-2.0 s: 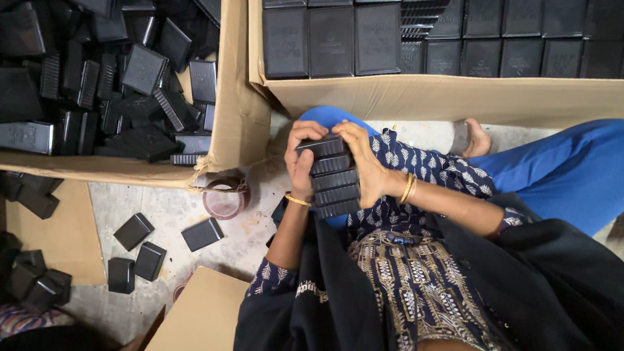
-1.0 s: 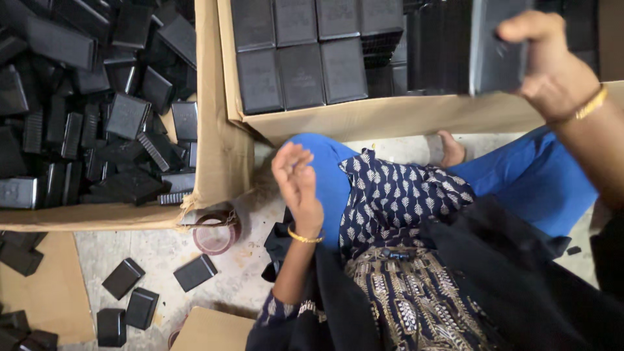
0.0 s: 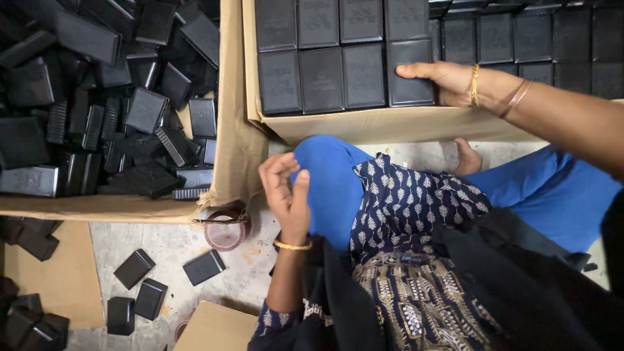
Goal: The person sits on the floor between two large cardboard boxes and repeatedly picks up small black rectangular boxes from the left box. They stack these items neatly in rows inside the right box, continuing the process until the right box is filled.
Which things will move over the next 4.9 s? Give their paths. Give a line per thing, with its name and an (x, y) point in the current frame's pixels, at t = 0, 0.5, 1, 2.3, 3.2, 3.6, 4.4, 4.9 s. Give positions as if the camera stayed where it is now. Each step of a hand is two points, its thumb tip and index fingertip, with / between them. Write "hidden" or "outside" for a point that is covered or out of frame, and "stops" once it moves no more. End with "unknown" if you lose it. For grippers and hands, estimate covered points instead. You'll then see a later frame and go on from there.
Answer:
stack of black plastic boxes: (410, 72) (409, 78) (410, 71) (416, 58) stops
stack of black plastic boxes: hidden hidden hidden (206, 46) (360, 120) (368, 120) (386, 120) (390, 121)
left hand: (305, 173)/(291, 158) (325, 172)/(315, 156) (324, 172)/(315, 155) (196, 54)/(165, 26) (181, 143)/(185, 126) (204, 135)/(205, 107) (224, 147)/(211, 135) (210, 142)/(210, 127)
right hand: (403, 72)/(395, 80) (400, 81)/(394, 86) (402, 52)/(393, 61) (315, 132)/(315, 52) (362, 132)/(359, 105) (371, 134)/(368, 105) (389, 132)/(388, 103) (393, 133)/(393, 104)

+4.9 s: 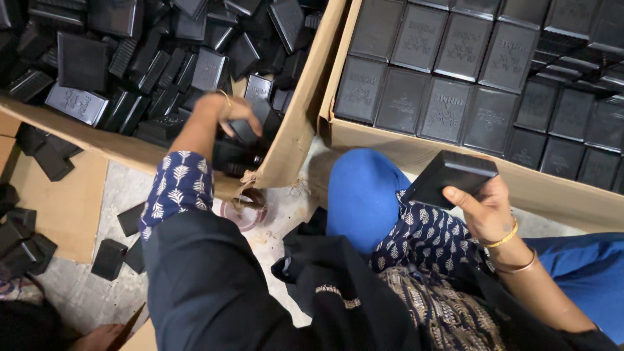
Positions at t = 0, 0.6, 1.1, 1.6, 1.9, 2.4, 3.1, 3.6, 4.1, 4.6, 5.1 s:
stack of black plastic boxes: (449, 179) (427, 209) (456, 182) (419, 204) (383, 226) (391, 230) (383, 223) (383, 224) (383, 226) (387, 226) (381, 231)
left hand: (258, 135)/(259, 119) (269, 195)/(263, 121) (330, 198)/(289, 154) (384, 228)/(370, 180) (367, 230)/(365, 173) (385, 239)/(387, 185) (251, 165)/(248, 143) (253, 167)/(247, 151) (255, 96)/(258, 58) (392, 207)/(394, 171) (364, 230)/(365, 174)
right hand: (448, 192)/(457, 164) (422, 223)/(435, 196) (480, 208)/(500, 133) (449, 245)/(450, 152) (379, 269)/(408, 185) (381, 264)/(413, 179) (380, 258)/(394, 183) (379, 256)/(394, 185) (377, 256)/(393, 187) (375, 264)/(394, 177) (374, 266)/(397, 177)

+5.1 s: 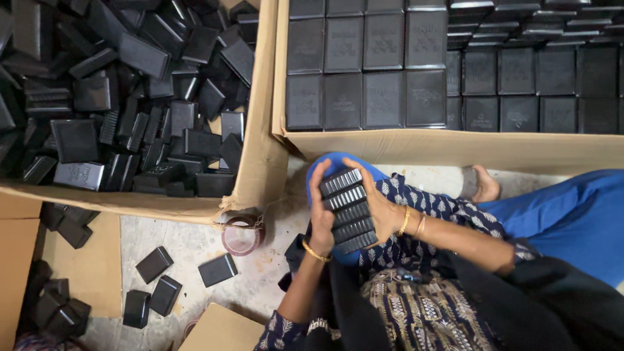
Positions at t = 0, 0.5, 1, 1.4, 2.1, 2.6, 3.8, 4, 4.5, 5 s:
stack of black plastic boxes: (348, 211) (352, 215) (549, 134) (501, 100) (473, 105) (475, 101) (478, 94) stops
stack of black plastic boxes: hidden hidden hidden hidden hidden hidden hidden (241, 146) (178, 39) (367, 106)
left hand: (322, 210)/(322, 163) (331, 219)/(311, 169) (321, 200)/(316, 175) (336, 200)/(337, 187) (330, 193)/(327, 180) (320, 194)/(313, 177) (223, 145)/(208, 114) (226, 159)/(225, 132) (190, 59)/(147, 20) (190, 78)/(160, 48)
right hand: (355, 246)/(354, 160) (370, 252)/(349, 172) outside/(622, 154) (504, 87)/(487, 95) (469, 95)/(454, 102) (463, 70)/(468, 51) (366, 127)/(367, 73) (367, 127)/(369, 74) (357, 132)/(364, 59) (367, 136)/(382, 97)

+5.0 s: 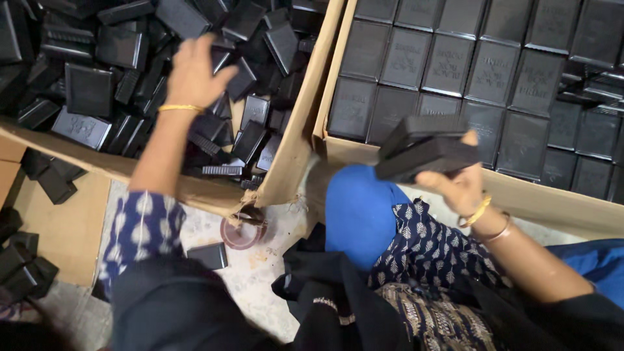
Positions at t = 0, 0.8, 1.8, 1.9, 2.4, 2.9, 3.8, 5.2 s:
stack of black plastic boxes: (425, 148) (446, 128) (356, 252) (360, 253) (368, 255) outside (561, 172) (574, 162)
left hand: (236, 69)/(213, 31) (191, 82)/(164, 26) (336, 248)/(339, 195) (336, 253)/(341, 199) (349, 258)/(355, 207) (327, 221)/(329, 203) (336, 215)/(331, 194) (218, 49)/(190, 6)
right hand: (418, 179)/(442, 142) (433, 150)/(461, 125) (365, 295)/(392, 233) (367, 298)/(387, 221) (375, 304)/(394, 223) outside (558, 163)/(545, 149) (421, 195)/(452, 141)

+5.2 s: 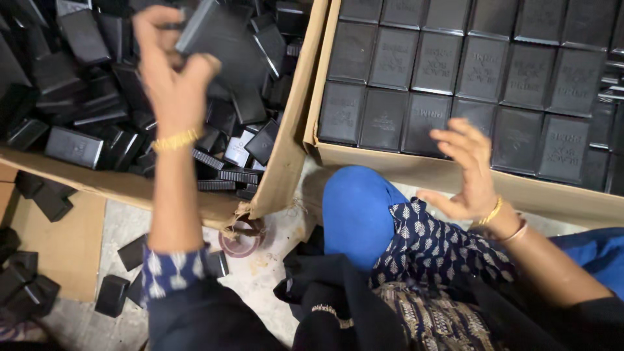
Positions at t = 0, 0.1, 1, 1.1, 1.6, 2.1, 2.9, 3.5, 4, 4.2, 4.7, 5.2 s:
stack of black plastic boxes: (224, 47) (329, 117) (360, 242) (366, 247) (370, 256) (359, 253) (409, 261) (377, 257) (373, 251) (391, 277) outside (611, 122)
left hand: (208, 65)/(177, 25) (308, 141)/(290, 80) (254, 116)/(233, 99) (250, 117)/(233, 103) (207, 98)/(194, 82) (239, 114)/(217, 62) (341, 210)/(324, 162) (356, 239)/(347, 190) (342, 235)/(351, 200) (358, 233)/(357, 206) (361, 233)/(352, 215) (360, 222)/(353, 209)
right hand: (414, 193)/(439, 141) (412, 227)/(439, 148) (386, 258)/(349, 227) (387, 263)/(355, 224) (393, 270)/(356, 233) (384, 264)/(347, 238) (422, 290)/(400, 239) (378, 292)/(406, 227) (378, 293)/(396, 208) (406, 320)/(415, 224) outside outside/(599, 100)

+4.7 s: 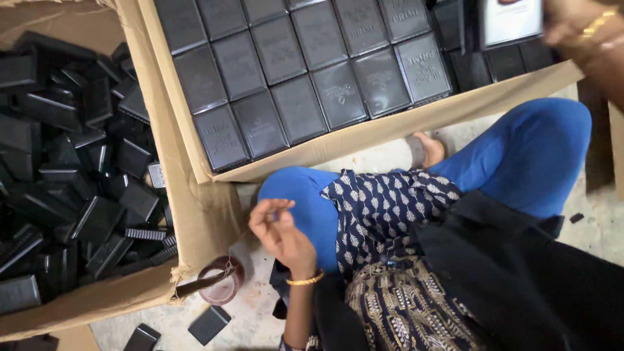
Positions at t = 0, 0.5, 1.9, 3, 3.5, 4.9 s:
stack of black plastic boxes: (502, 21) (450, 3) outside stops
black plastic box: hidden hidden (116, 171) (279, 109) stops
black plastic box: hidden hidden (164, 157) (160, 154) (169, 190) (165, 184)
left hand: (283, 214)/(268, 203) (278, 205)/(265, 198) (123, 166)/(108, 158) (161, 157)/(140, 159) (178, 186)/(161, 182) (170, 186)/(175, 183)
right hand: outside outside (318, 136)/(301, 91) (283, 118)/(273, 85) stops

